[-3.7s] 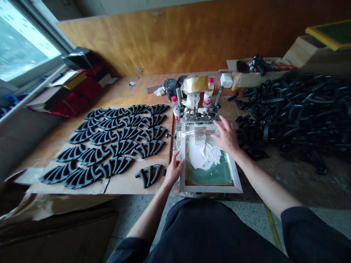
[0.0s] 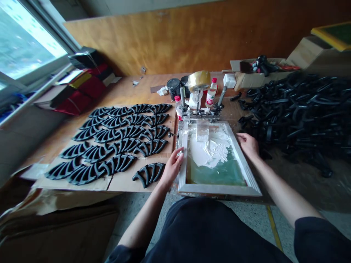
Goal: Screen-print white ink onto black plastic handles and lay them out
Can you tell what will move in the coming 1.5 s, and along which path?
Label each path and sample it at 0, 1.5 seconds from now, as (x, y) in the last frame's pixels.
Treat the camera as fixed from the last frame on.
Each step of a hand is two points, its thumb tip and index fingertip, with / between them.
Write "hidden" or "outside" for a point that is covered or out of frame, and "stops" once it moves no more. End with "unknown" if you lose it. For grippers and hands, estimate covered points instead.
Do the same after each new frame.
aluminium screen-printing frame: (213, 157) (224, 132)
left hand: (182, 153)/(184, 149) (168, 126)/(182, 126)
right hand: (234, 133)/(232, 129) (238, 123)/(236, 124)

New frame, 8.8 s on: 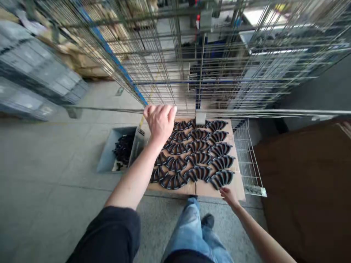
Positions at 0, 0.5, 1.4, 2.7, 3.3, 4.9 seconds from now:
hinged wire rack shelf: (200, 115) (202, 157) (193, 156) (210, 155) (210, 155) hidden
bare taped cardboard sheet: (307, 190) (307, 190) (307, 190) outside hidden hidden
left hand: (174, 109)/(172, 112) (181, 186)/(181, 189) (186, 195)/(185, 189) (264, 215)/(260, 215) (279, 235)/(270, 229) unknown
right hand: (218, 188)/(219, 191) (202, 199)/(202, 197) (261, 223)/(259, 225) outside unknown

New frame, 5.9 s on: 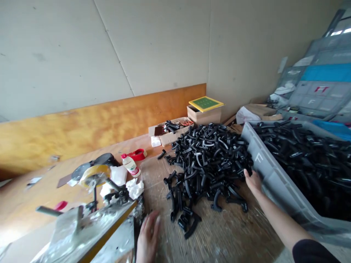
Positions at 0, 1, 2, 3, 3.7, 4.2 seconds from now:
bunch of black plastic handles: (208, 161) (213, 164) (211, 167) (205, 182) (194, 193) (198, 193)
left hand: (158, 221)/(157, 214) (190, 147)/(190, 149) (190, 146)/(191, 149) (190, 156)/(192, 159) unknown

